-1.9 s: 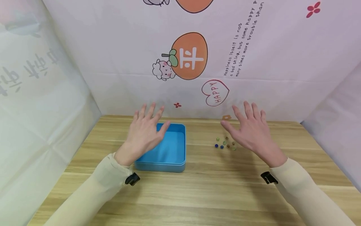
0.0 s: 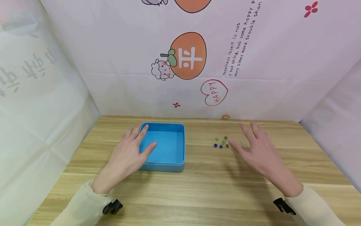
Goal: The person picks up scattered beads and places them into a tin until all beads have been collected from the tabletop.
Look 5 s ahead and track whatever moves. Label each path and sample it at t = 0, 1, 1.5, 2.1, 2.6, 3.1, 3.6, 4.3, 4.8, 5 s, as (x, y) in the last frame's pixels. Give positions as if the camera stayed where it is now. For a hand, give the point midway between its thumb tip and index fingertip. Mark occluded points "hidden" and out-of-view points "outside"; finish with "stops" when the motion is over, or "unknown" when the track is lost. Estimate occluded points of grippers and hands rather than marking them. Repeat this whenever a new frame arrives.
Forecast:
left hand: (156, 135) (142, 152) (142, 153) (146, 153) (146, 152) unknown
right hand: (240, 133) (246, 142) (246, 143) (243, 143) (241, 145) (241, 146) (240, 148) (238, 149) stops

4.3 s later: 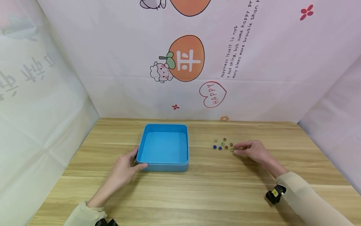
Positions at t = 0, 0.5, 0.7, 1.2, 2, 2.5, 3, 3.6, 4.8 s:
yellow-green glass bead: (232, 150) (232, 150) (232, 150) (232, 150) (228, 144) (221, 135) (206, 129) (191, 126) (167, 128)
right hand: (237, 150) (237, 150) (236, 151) (236, 151) (232, 144) (223, 136) (210, 130) (195, 127) (170, 130)

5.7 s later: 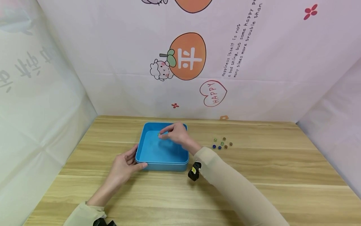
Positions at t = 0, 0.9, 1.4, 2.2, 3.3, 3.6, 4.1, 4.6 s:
yellow-green glass bead: (160, 135) (157, 140) (157, 145) stops
right hand: (163, 135) (160, 139) (162, 135) (196, 138) (236, 140) (236, 141) (235, 142) (235, 144)

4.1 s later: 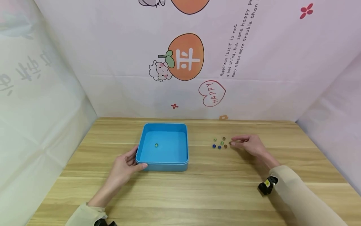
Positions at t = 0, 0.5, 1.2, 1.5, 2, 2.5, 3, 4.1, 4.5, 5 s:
amber glass bead: (230, 143) (230, 143) (230, 143) (229, 143) (229, 141) (226, 139) (222, 135) (209, 127) (201, 126) (188, 126)
right hand: (235, 142) (235, 143) (233, 143) (232, 143) (233, 141) (230, 140) (226, 136) (214, 128) (205, 127) (192, 127)

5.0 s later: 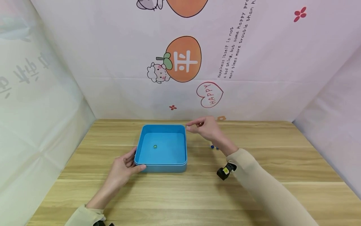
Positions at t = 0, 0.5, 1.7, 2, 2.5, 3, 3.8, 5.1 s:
amber glass bead: (186, 127) (178, 127) (162, 130) (159, 131) (158, 134) (158, 135) (165, 146) (165, 146)
right hand: (190, 128) (180, 129) (164, 132) (162, 133) (162, 135) (162, 136) (177, 126) (227, 137)

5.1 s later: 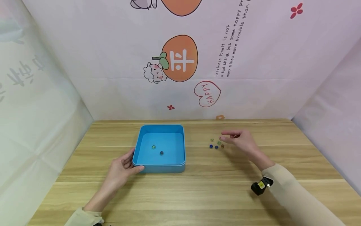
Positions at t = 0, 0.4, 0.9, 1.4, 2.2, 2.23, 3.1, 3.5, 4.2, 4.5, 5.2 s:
amber glass bead: (222, 146) (222, 146) (222, 146) (222, 146) (223, 146) (223, 146) (222, 144) (219, 139) (211, 135) (208, 134) (199, 132)
right hand: (225, 136) (228, 140) (230, 142) (228, 144) (226, 146) (226, 146) (226, 144) (222, 140) (215, 136) (212, 135) (203, 133)

